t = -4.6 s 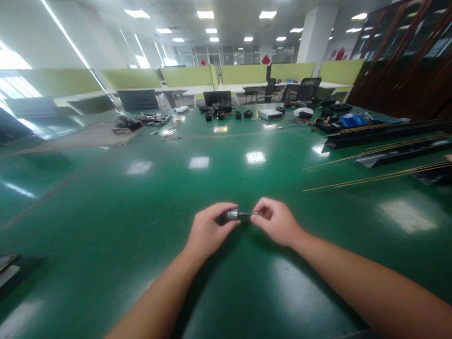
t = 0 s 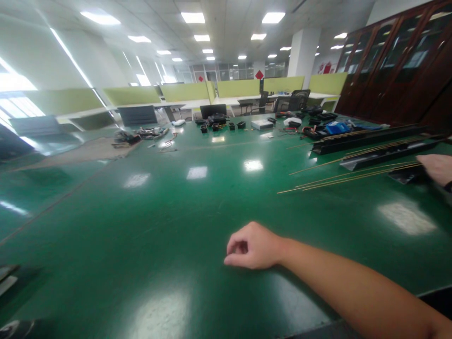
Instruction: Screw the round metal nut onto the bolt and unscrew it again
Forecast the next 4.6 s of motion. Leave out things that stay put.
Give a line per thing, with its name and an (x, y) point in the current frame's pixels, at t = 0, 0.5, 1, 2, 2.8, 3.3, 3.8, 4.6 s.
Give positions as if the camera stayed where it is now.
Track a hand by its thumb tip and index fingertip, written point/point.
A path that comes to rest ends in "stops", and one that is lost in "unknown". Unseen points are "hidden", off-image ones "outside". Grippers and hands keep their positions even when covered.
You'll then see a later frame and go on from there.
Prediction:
metal bolt with round silver nut: (14, 330) (91, 271) (129, 243) (225, 226) (227, 226) stops
right hand: (226, 266)/(229, 259) (226, 265)/(229, 258) (227, 264)/(231, 259) (241, 236)/(233, 221) (233, 236)/(232, 220) (233, 235)/(233, 218) (235, 231)/(237, 215) (236, 230)/(234, 225)

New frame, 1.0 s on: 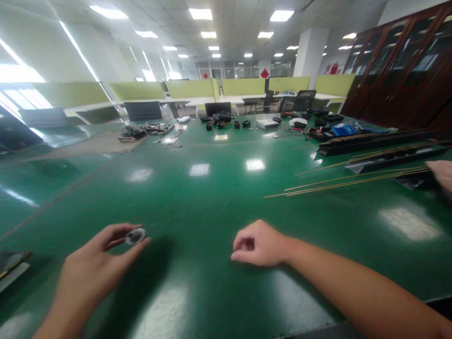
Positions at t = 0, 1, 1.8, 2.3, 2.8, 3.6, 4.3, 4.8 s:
metal bolt with round silver nut: (136, 235) (230, 223) (232, 223) (234, 220) (235, 219) (234, 222) stops
left hand: (156, 231)/(148, 224) (232, 227)/(234, 217) (234, 228)/(238, 217) (235, 226)/(237, 217) (235, 225)/(238, 213) (236, 227)/(238, 216) stops
right hand: (232, 260)/(235, 255) (245, 234)/(237, 218) (238, 234)/(236, 217) (238, 233)/(238, 216) (240, 229)/(241, 213) (241, 227)/(238, 223) stops

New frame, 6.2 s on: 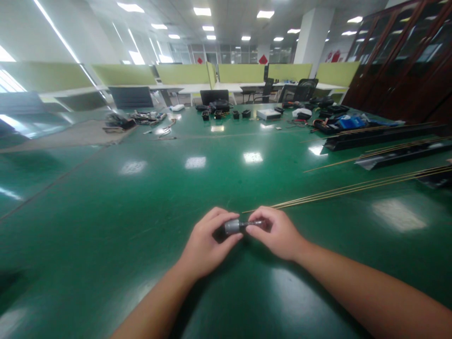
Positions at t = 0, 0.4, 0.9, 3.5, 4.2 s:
metal bolt with round silver nut: (235, 226) (234, 224) (232, 222) outside hidden
left hand: (239, 233)/(241, 218) (238, 233)/(238, 217) (235, 230)/(235, 215) (171, 272)/(166, 247) (222, 252)/(228, 248)
right hand: (249, 229)/(249, 227) (250, 227)/(250, 225) (250, 225)/(252, 224) (241, 244)/(248, 246) (239, 254)/(245, 252)

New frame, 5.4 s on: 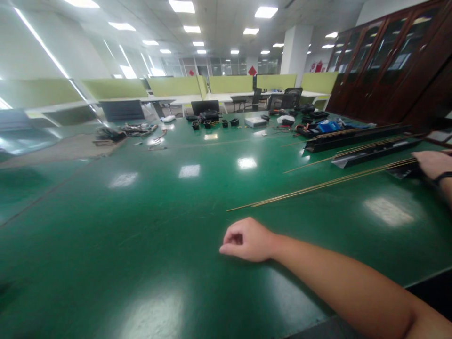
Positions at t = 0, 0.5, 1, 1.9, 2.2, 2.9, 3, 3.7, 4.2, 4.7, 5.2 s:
metal bolt with round silver nut: hidden hidden (142, 227) (218, 227) (218, 227) (217, 227) (218, 227) (218, 226) (218, 225) (221, 230) (220, 229)
right hand: (220, 253)/(226, 250) (220, 253)/(226, 251) (224, 243)/(226, 237) (233, 233)/(230, 225) (233, 234)/(230, 226) (235, 234)/(230, 225) (235, 234)/(229, 223) (234, 236)/(227, 224) (236, 235)/(229, 211) (234, 234)/(228, 227) (233, 234)/(229, 231)

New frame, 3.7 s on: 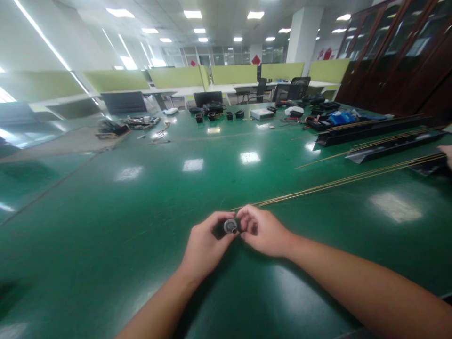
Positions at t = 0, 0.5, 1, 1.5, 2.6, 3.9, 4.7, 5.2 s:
right hand: (245, 235)/(237, 222) (247, 233)/(239, 208) (246, 233)/(238, 226) (244, 233)/(240, 230) (243, 234)/(243, 232) unknown

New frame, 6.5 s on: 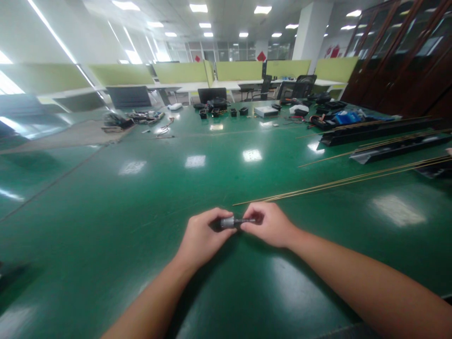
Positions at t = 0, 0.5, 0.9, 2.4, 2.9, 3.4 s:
metal bolt with round silver nut: (230, 222) (228, 221) (227, 221) hidden hidden outside
right hand: (244, 227)/(246, 225) (245, 224)/(246, 222) (245, 223)/(247, 221) (242, 220)/(245, 218) (241, 222)/(245, 219) (236, 243)/(240, 238)

